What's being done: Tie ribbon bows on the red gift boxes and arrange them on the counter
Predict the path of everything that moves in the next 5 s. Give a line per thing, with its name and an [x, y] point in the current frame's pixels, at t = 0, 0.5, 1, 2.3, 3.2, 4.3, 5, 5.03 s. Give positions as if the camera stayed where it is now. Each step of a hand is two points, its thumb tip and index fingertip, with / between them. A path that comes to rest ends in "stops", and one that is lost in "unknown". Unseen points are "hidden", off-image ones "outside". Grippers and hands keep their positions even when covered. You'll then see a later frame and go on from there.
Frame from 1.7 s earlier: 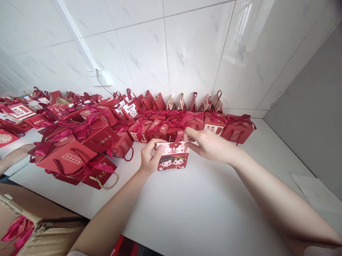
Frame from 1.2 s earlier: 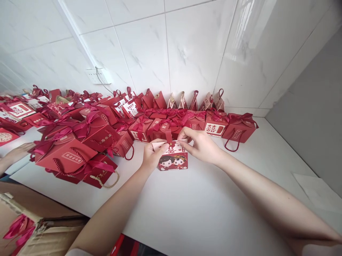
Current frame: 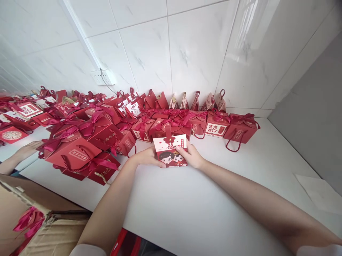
red and white gift box with cartoon couple: [172, 151] [172, 147] [169, 129] [174, 132] [172, 134] [156, 129] [180, 140] [180, 140]
left hand: [167, 167]/[172, 152] [162, 163]/[168, 146] [156, 134]/[161, 131] [162, 137]/[172, 142] [167, 145]/[167, 127] [145, 137]/[155, 127] [177, 159]/[171, 132] [177, 159]/[171, 132]
right hand: [176, 145]/[176, 139] [177, 148]/[176, 139] [180, 146]/[180, 131] [177, 147]/[181, 137] [175, 158]/[181, 135] [175, 153]/[177, 134] [190, 133]/[199, 112] [190, 132]/[196, 114]

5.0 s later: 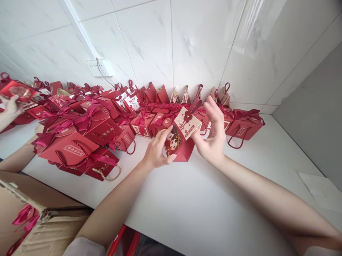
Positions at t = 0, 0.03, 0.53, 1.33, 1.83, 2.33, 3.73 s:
red and white gift box with cartoon couple: [182, 136] [182, 136] [182, 137] [171, 131] [169, 121] [169, 126] [170, 142]
left hand: [177, 156]/[172, 127] [178, 156]/[172, 127] [180, 159]/[173, 128] [158, 139]/[168, 128] [160, 133]/[164, 132] [152, 136]/[161, 127] [161, 131]/[171, 136]
right hand: [193, 129]/[204, 106] [193, 128]/[201, 107] [192, 134]/[196, 130] [179, 145]/[176, 124] [182, 141]/[193, 117] [180, 145]/[179, 131] [175, 160]/[177, 139]

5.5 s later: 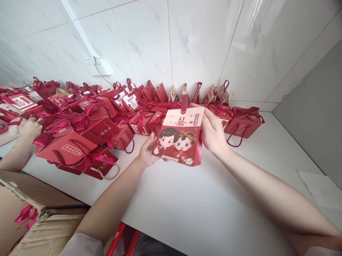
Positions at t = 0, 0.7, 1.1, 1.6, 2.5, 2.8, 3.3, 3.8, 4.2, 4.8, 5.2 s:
red and white gift box with cartoon couple: [180, 137] [189, 137] [173, 146] [174, 147] [172, 151] [171, 151] [171, 149] [174, 149] [174, 150] [175, 150] [172, 148]
left hand: [154, 133]/[172, 134] [176, 155]/[166, 121] [169, 139]/[165, 128] [168, 138]/[168, 135] [170, 141]/[167, 141] [168, 140]/[167, 140] [170, 140]/[169, 136] [174, 142]/[172, 139] [174, 142]/[172, 140] [173, 141]/[173, 137] [170, 138]/[167, 133]
right hand: [199, 112]/[190, 105] [191, 121]/[188, 120] [183, 134]/[175, 132] [183, 135]/[177, 127] [172, 139]/[174, 138] [174, 138]/[174, 139] [175, 141]/[170, 120] [189, 141]/[185, 138] [193, 141]/[193, 140] [193, 139]/[196, 138] [179, 141]/[179, 140]

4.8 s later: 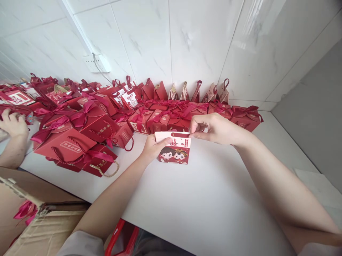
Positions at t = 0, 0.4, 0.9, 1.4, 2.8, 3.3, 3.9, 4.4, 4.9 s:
left hand: [172, 138]/[172, 135] [169, 136]/[166, 130] [166, 132]/[164, 133] [165, 133]/[164, 133] [168, 136]/[169, 136] [171, 140]/[169, 137] [171, 139]/[168, 138] [171, 139]/[168, 137] [172, 141]/[171, 136]
right hand: [192, 137]/[195, 136] [178, 138]/[178, 138] [172, 135]/[171, 137] [173, 135]/[171, 137] [173, 139]/[171, 134] [177, 137]/[173, 133] [181, 138]/[182, 130] [179, 138]/[177, 133] [175, 141]/[173, 137]

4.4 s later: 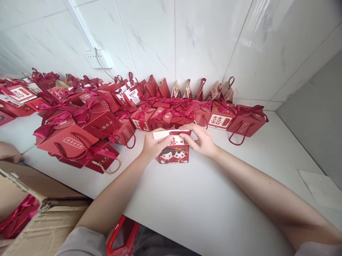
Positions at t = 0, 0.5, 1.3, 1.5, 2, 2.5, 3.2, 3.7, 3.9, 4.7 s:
red and white gift box with cartoon couple: [173, 147] [173, 148] [173, 147] [173, 148] [173, 147] [173, 148] [168, 141] [167, 141] [167, 141] [176, 117]
left hand: [174, 137]/[171, 135] [175, 138]/[174, 134] [172, 135]/[172, 133] [173, 135]/[172, 134] [172, 134]/[172, 133] [172, 136]/[171, 134] [158, 125]/[162, 130] [157, 142]/[162, 133] [155, 155]/[162, 140] [151, 123]/[153, 114]
right hand: [182, 136]/[180, 131] [178, 139]/[177, 135] [177, 136]/[178, 132] [175, 138]/[177, 135] [178, 133]/[177, 136] [176, 136]/[176, 136] [181, 131]/[180, 132] [175, 150]/[172, 137] [179, 160]/[171, 137] [178, 137]/[177, 126]

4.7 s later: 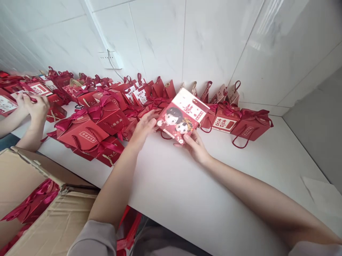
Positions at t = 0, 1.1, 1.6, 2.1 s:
red and white gift box with cartoon couple: [182, 117] hidden [30, 214] [47, 220]
right hand: [183, 136]/[183, 125] [162, 178]/[160, 181] [166, 177]/[164, 179] [168, 177]/[165, 176]

